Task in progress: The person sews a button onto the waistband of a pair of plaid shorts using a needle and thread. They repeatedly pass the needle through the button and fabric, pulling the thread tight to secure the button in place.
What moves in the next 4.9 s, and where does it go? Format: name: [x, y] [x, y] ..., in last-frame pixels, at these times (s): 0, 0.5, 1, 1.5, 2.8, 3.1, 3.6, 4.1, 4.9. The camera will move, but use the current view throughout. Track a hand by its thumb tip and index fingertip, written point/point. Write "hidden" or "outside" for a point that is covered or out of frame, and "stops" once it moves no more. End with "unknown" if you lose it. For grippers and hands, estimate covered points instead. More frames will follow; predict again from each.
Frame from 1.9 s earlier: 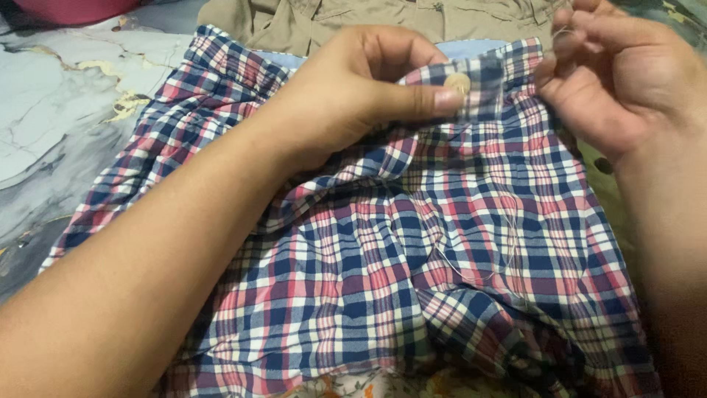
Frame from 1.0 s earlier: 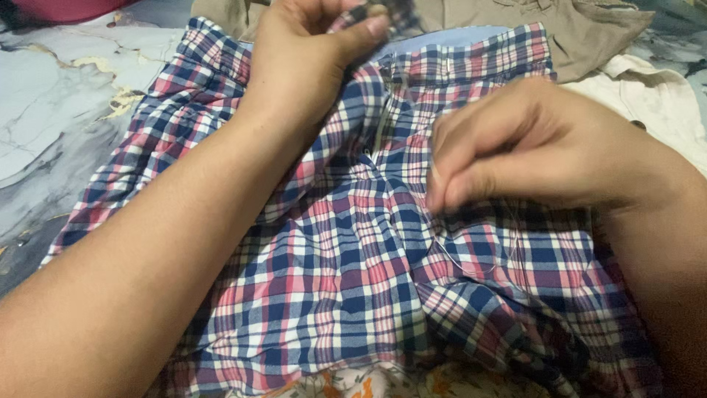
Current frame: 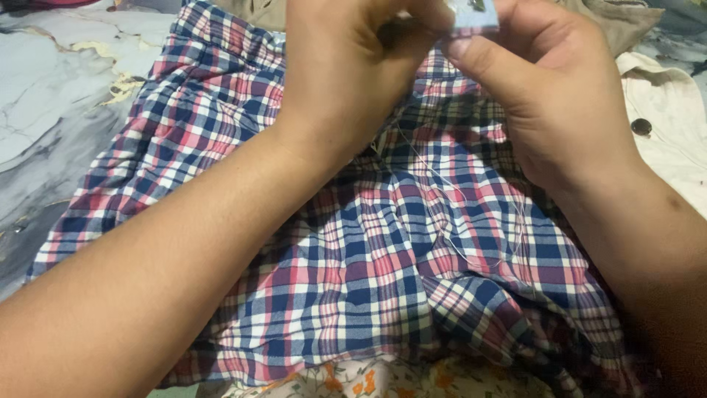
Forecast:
cream button: hidden hidden hidden hidden hidden hidden [475, 128] [483, 114] [459, 106]
sewing needle with white thread: hidden hidden hidden [476, 58] [514, 47] [558, 22] outside [546, 6] [533, 41]
left hand: [441, 15]/[435, 22] [433, 21]/[439, 12] outside [445, 65]/[439, 60] [450, 103]/[455, 91] [448, 106]/[458, 97] [460, 120]/[462, 103] [470, 128]/[489, 95] [445, 118]/[506, 37]
right hand: [459, 43]/[451, 27] [479, 51]/[464, 55] [492, 150]/[482, 148] [491, 41]/[481, 56] [523, 33]/[508, 51] outside/[629, 12] outside/[612, 28] [572, 13]/[563, 4] [543, 38]/[543, 10]

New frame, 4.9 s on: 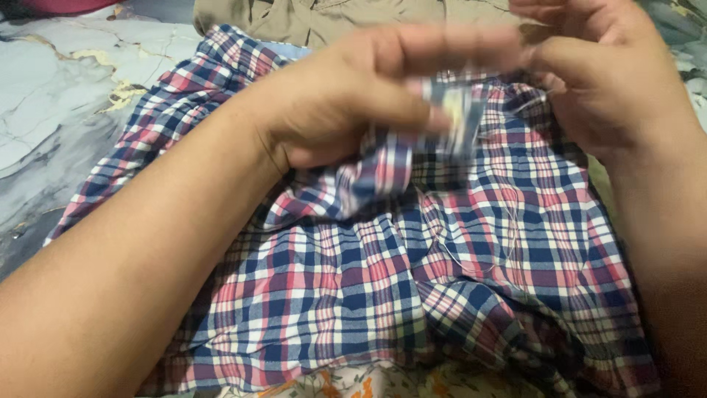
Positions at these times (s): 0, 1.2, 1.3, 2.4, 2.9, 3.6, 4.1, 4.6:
plaid shorts: [356, 217] [353, 206] [353, 207] [353, 207] [357, 207] [356, 203] stops
cream button: [452, 113] [424, 29] [423, 29] [439, 52] [433, 70] [415, 21] [407, 14] [437, 8]
sewing needle with white thread: [524, 50] [477, 45] [494, 36] [451, 64] [414, 17] [466, 41] [445, 141] [474, 33]
left hand: [438, 125]/[496, 48] [415, 45]/[418, 18] [414, 45]/[416, 16] [430, 57]/[418, 29] [409, 19]/[407, 13] [426, 29]/outside [408, 18]/[391, 15] [433, 28]/[419, 9]
right hand: [533, 47]/[533, 20] [507, 48]/[509, 62] [525, 47]/[524, 60] [464, 71]/[463, 68] [446, 103]/[446, 105] [491, 56]/[492, 57] [470, 173]/[467, 176] [485, 41]/[490, 38]

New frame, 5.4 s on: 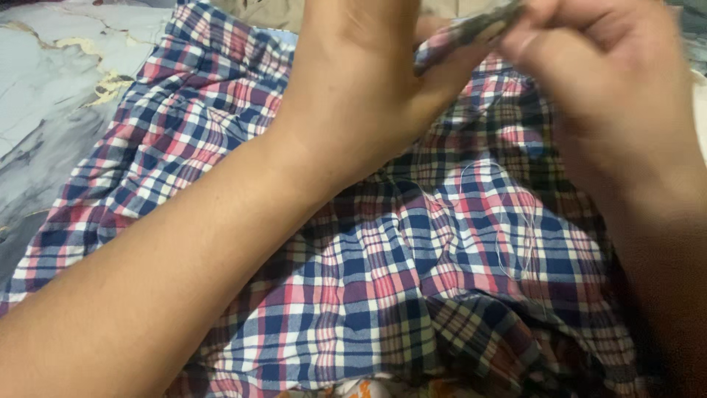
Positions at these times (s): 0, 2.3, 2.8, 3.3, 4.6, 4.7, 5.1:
plaid shorts: [353, 210] [371, 218] [363, 211] stops
cream button: [493, 30] hidden hidden hidden [435, 147] [446, 129] [474, 103]
sewing needle with white thread: hidden hidden hidden [488, 47] [424, 39] [421, 38] [536, 33]
right hand: [527, 45]/[511, 58] [537, 94]/[531, 83] [520, 88]/[518, 77] [514, 88]/[513, 77] [462, 127]/[453, 139] [483, 118]/[469, 126] outside/[621, 12]

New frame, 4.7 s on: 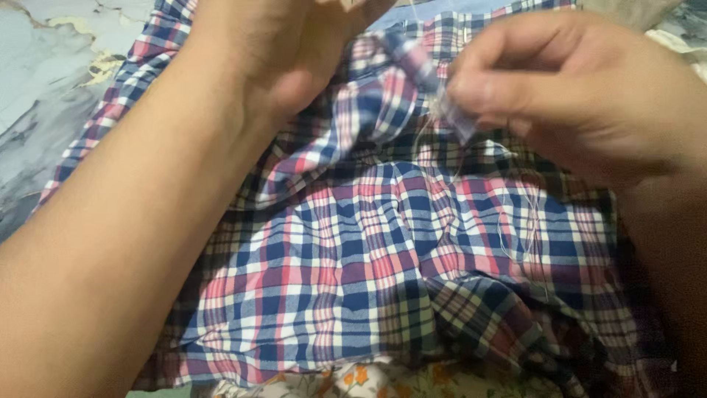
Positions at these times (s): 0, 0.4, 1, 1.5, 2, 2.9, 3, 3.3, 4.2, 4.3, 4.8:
cream button: [440, 108] [468, 80] [464, 36] [469, 35] [467, 27] outside outside hidden hidden hidden hidden
sewing needle with white thread: [418, 17] [540, 7] [557, 22] [572, 33] outside outside outside outside outside outside [464, 143]
left hand: [347, 29]/[354, 1] [454, 74]/[444, 12] [448, 46]/[433, 6] [454, 42]/outside [439, 32]/[424, 6] outside outside outside/[427, 2] outside outside outside
right hand: [477, 95]/[463, 105] outside outside outside outside [522, 6]/[516, 6] [531, 9]/[525, 9] outside/[540, 14] [658, 4]/outside [696, 3]/outside [544, 177]/[546, 192]

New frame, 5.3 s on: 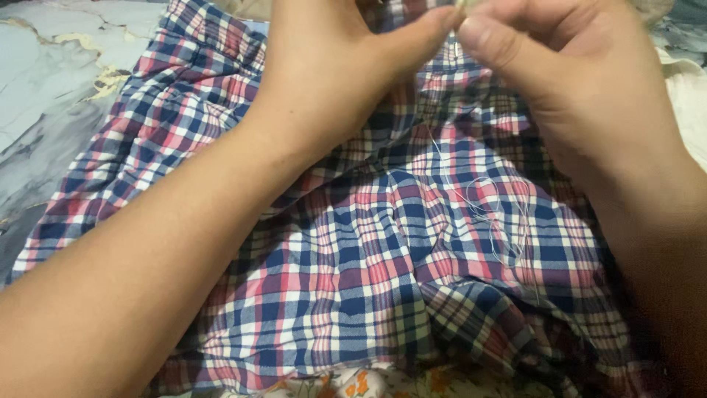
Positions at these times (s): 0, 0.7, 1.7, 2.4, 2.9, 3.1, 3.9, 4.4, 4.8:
plaid shorts: [348, 201] [351, 208] [356, 199] [351, 200] [354, 200] [353, 200] [356, 200] [347, 207] [357, 223]
cream button: [461, 7] [426, 30] hidden [373, 62] hidden hidden hidden hidden [466, 136]
sewing needle with white thread: [462, 22] [541, 58] [622, 52] [617, 59] [600, 71] [587, 107] [525, 271] [495, 196] [534, 97]
left hand: [452, 10]/[424, 10] [425, 20]/[403, 15] [349, 3]/[345, 23] [370, 68]/[367, 48] [370, 81]/[366, 68] [356, 80]/[357, 69] [360, 77]/[349, 65] [371, 77]/[361, 61] [445, 144]/[460, 123]
right hand: [482, 36]/[470, 38] [550, 55]/[541, 83] outside outside/[700, 43] outside/[697, 31] [560, 24]/[575, 75] [558, 265]/[522, 252] [517, 194]/[502, 185] [548, 96]/[536, 83]

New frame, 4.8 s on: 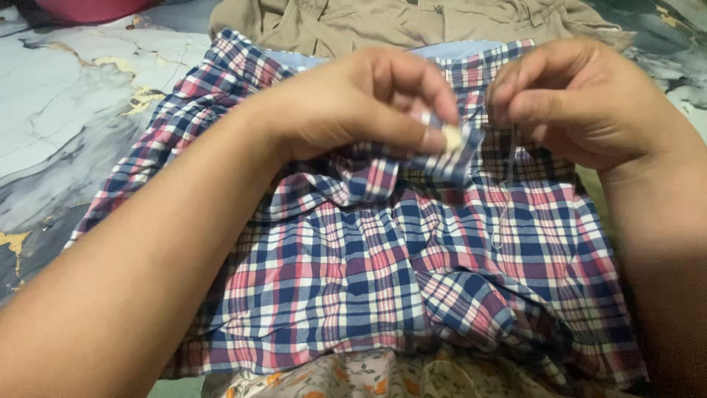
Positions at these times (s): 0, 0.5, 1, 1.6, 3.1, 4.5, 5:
plaid shorts: [359, 212] [351, 228] [321, 230] [329, 227] stops
cream button: [451, 138] [460, 167] [416, 178] [414, 175] [409, 165] [424, 187] hidden
sewing needle with white thread: [510, 108] [500, 55] [437, 177] [438, 173] [426, 179] [430, 177] [411, 193]
left hand: [433, 145]/[446, 128] [448, 184]/[441, 146] [407, 194]/[402, 164] [405, 189]/[401, 165] [396, 181]/[389, 163] [417, 202]/[410, 180] [414, 206]/[394, 180]
right hand: [523, 108]/[512, 97] [519, 87]/[507, 87] [461, 192]/[449, 171] [469, 183]/[459, 167] [440, 198]/[437, 181] [435, 199]/[441, 157] [431, 206]/[424, 207]

